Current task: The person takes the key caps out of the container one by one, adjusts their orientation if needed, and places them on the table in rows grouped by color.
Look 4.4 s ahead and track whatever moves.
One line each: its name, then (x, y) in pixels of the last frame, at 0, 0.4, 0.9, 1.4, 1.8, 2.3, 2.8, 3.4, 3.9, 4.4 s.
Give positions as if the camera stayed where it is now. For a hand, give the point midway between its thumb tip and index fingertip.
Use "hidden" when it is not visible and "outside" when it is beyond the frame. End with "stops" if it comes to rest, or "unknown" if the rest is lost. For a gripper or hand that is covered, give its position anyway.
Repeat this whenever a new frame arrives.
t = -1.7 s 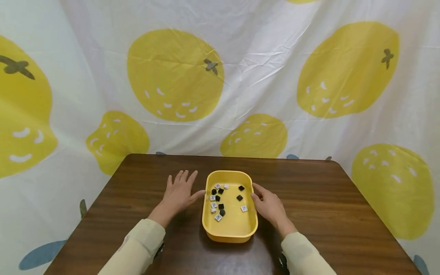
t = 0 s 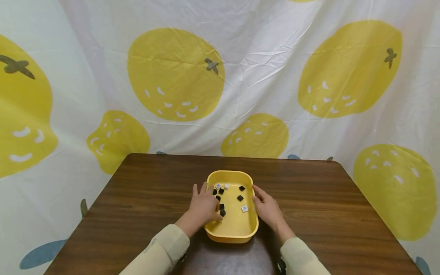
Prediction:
white key cap: hidden hidden hidden (218, 195) (211, 188) (196, 181) (183, 184) (183, 197) stops
left hand: (222, 212) (222, 215) (220, 212) (222, 192) (216, 184) (200, 179) (189, 182) (187, 195) (186, 194) (195, 184)

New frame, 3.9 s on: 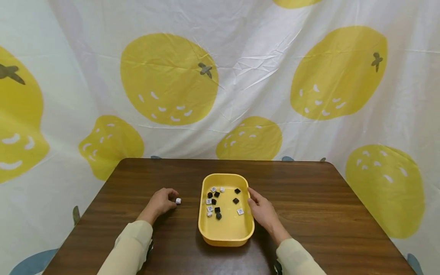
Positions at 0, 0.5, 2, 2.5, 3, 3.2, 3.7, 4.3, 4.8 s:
white key cap: (209, 214) (209, 214) hidden hidden hidden hidden hidden (210, 203) (200, 191)
left hand: (181, 197) (191, 187) (212, 208) (212, 209) (212, 208) (211, 209) (211, 209) (213, 200) (204, 188)

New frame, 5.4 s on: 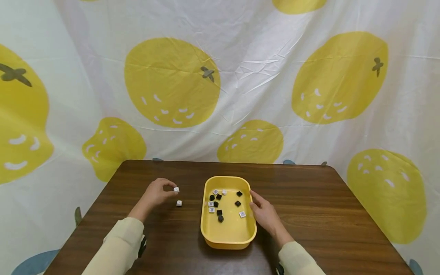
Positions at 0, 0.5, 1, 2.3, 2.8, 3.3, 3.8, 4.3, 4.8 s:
white key cap: (176, 189) (171, 200) (173, 202) stops
left hand: (182, 188) (177, 196) (179, 199) (180, 198) (192, 187) (225, 189) (241, 201) (245, 208) (243, 212)

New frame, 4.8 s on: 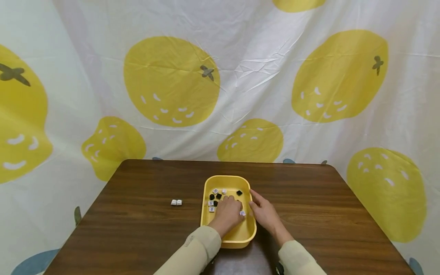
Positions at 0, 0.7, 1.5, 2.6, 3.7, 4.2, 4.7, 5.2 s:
white key cap: (243, 213) (238, 206) hidden (217, 185) (166, 197) (168, 201) stops
left hand: (243, 211) (239, 203) (242, 202) (221, 183) (173, 194) (174, 199) (175, 198) (179, 186)

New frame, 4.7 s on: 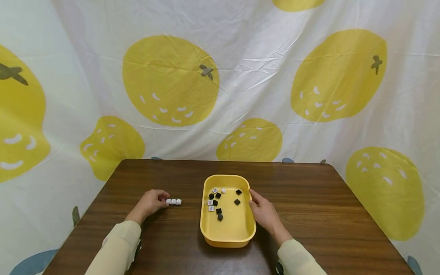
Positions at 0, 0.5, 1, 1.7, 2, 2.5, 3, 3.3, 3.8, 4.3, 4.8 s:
white key cap: (211, 209) (211, 209) (211, 209) hidden hidden hidden hidden hidden (215, 206) (217, 193) (221, 193)
left hand: (174, 198) (178, 186) (202, 183) (216, 199) (215, 203) (215, 206) (213, 206) (213, 207) (217, 204) (220, 190) (224, 190)

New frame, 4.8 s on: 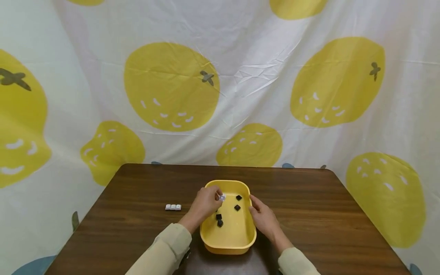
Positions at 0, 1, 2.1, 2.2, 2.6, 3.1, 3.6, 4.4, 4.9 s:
white key cap: (221, 198) (222, 195) (218, 194) (215, 192) (203, 188) (181, 188) (163, 193) (161, 205) (162, 206)
left hand: (224, 195) (226, 193) (221, 191) (219, 190) (208, 186) (187, 186) (170, 190) (168, 201) (170, 202)

